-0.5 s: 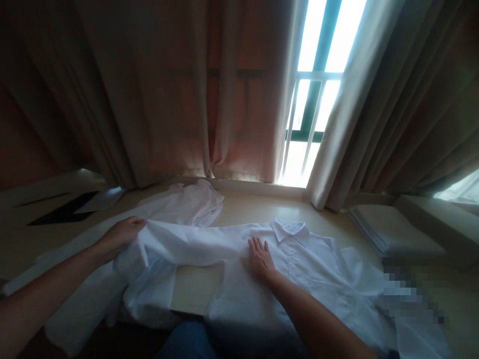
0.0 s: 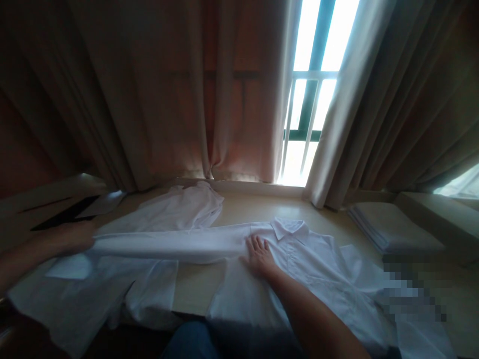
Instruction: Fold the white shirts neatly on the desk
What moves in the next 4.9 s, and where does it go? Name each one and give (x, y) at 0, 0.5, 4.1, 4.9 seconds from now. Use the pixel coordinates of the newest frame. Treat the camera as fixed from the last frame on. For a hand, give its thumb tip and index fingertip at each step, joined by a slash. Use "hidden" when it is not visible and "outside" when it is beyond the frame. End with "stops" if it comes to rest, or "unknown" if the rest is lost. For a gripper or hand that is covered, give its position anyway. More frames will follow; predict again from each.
white collared long-sleeve shirt: (281, 279) (282, 279) (283, 275) (291, 287)
right hand: (242, 256)/(248, 239) (243, 254)/(247, 238) (238, 224)/(244, 229) (336, 263)/(337, 254)

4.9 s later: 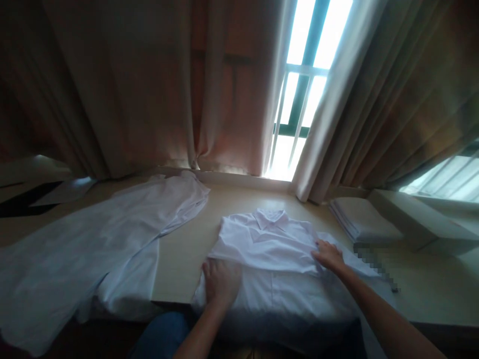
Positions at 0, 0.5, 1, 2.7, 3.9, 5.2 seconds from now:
white collared long-sleeve shirt: (272, 274) (273, 274) (274, 274) (269, 266) (271, 266) (269, 262)
left hand: (238, 264)/(227, 263) (237, 263)/(228, 258) (217, 253)/(215, 254) (211, 255)/(212, 256) (214, 248)/(212, 249) (249, 225)/(244, 215)
right hand: (314, 252)/(316, 244) (330, 247)/(330, 250) unknown

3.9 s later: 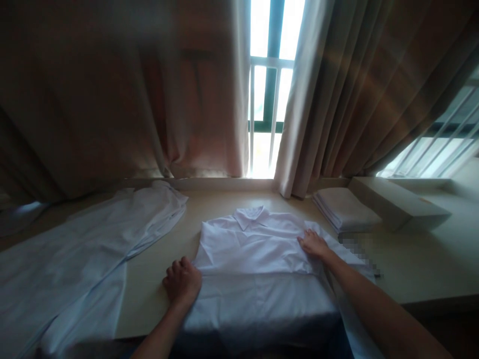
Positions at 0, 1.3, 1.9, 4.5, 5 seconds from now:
left hand: (188, 265)/(188, 265) (229, 232)/(224, 222) (232, 236)/(227, 223) (195, 262)/(193, 258) unknown
right hand: (300, 238)/(306, 234) (263, 251)/(268, 236) stops

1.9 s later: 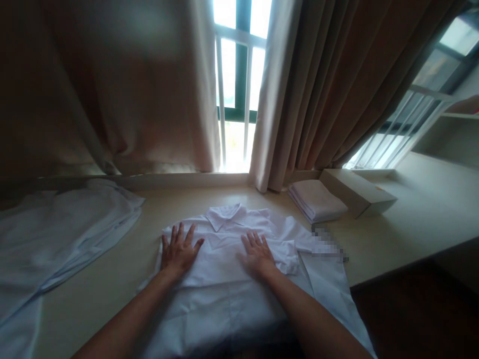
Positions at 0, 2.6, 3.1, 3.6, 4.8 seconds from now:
left hand: (201, 241)/(195, 226) (151, 280)/(148, 275) unknown

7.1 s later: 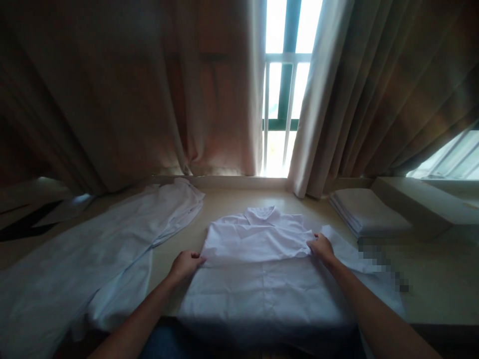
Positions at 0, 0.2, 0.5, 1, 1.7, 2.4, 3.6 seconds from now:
left hand: (207, 258)/(203, 261) (203, 258)/(199, 265) (203, 259)/(196, 262) (203, 254)/(205, 253) (231, 262)/(230, 246) stops
right hand: (310, 243)/(312, 235) (310, 239)/(312, 230) (309, 244)/(311, 234) (318, 245)/(316, 235) (299, 270)/(296, 256) (302, 270)/(303, 257) (335, 231)/(337, 228)

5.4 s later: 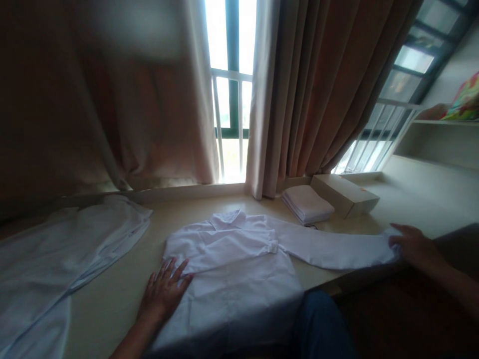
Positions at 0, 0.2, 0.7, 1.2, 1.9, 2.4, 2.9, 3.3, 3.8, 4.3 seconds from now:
left hand: (189, 278)/(186, 261) (188, 278)/(186, 261) (188, 278)/(186, 261) (187, 279)/(184, 266) (167, 259)/(164, 257) (167, 259)/(167, 257) (175, 269)/(175, 272) (176, 281)/(178, 275) (179, 272)/(186, 268) (185, 270)/(185, 274)

